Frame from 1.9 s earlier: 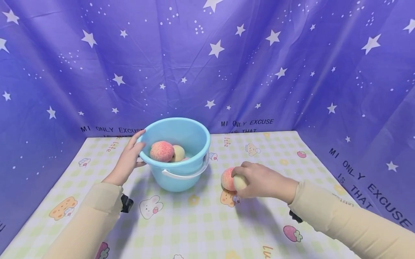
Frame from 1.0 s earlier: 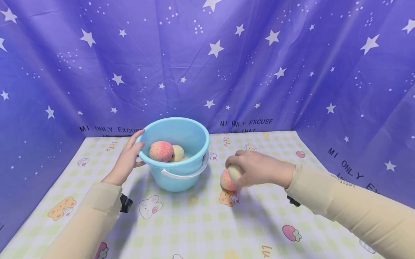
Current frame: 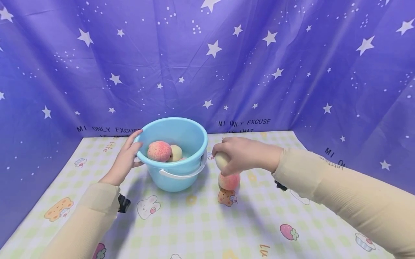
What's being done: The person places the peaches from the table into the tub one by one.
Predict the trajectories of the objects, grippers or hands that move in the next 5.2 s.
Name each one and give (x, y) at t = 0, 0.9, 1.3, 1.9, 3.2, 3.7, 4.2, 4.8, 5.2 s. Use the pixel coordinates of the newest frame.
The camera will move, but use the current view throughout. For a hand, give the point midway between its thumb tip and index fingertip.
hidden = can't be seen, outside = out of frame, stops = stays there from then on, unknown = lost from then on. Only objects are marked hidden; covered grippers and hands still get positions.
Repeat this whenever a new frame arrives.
pink and pale yellow peach: (225, 160) (213, 147) (208, 143) (199, 137) (182, 132) (179, 131) (187, 147) stops
right hand: (225, 166) (212, 153) (207, 147) (197, 140) (177, 134) (174, 132) (176, 128) (185, 129) (191, 131)

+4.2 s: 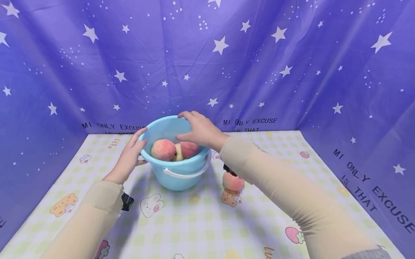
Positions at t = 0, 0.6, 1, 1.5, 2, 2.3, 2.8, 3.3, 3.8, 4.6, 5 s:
right hand: (181, 127) (190, 128) (196, 131) (201, 133) (210, 137) (215, 139) (220, 144) (222, 152) (224, 162) (228, 172) (229, 175)

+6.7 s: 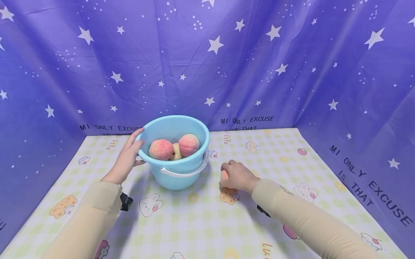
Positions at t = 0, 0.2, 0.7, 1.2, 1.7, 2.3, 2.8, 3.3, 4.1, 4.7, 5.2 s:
pink and pale yellow peach: (230, 177) (230, 177) (230, 177) (232, 177) (235, 173) (236, 166) (235, 160) (234, 151) (232, 142) (228, 134) (222, 131)
right hand: (226, 179) (226, 179) (228, 178) (231, 177) (233, 171) (234, 165) (233, 158) (231, 150) (230, 140) (226, 133) (220, 129)

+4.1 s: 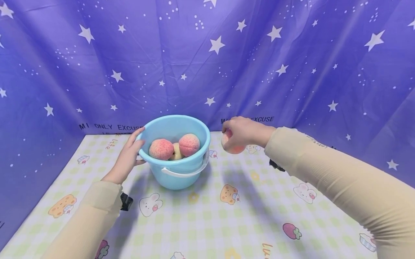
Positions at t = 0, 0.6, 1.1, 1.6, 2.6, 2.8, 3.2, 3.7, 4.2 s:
pink and pale yellow peach: (233, 142) (229, 134) (222, 131) (218, 128) (197, 127) (193, 127) (184, 129) (177, 129) (176, 156)
right hand: (231, 140) (227, 133) (221, 129) (216, 126) (195, 125) (191, 126) (182, 127) (175, 126) unknown

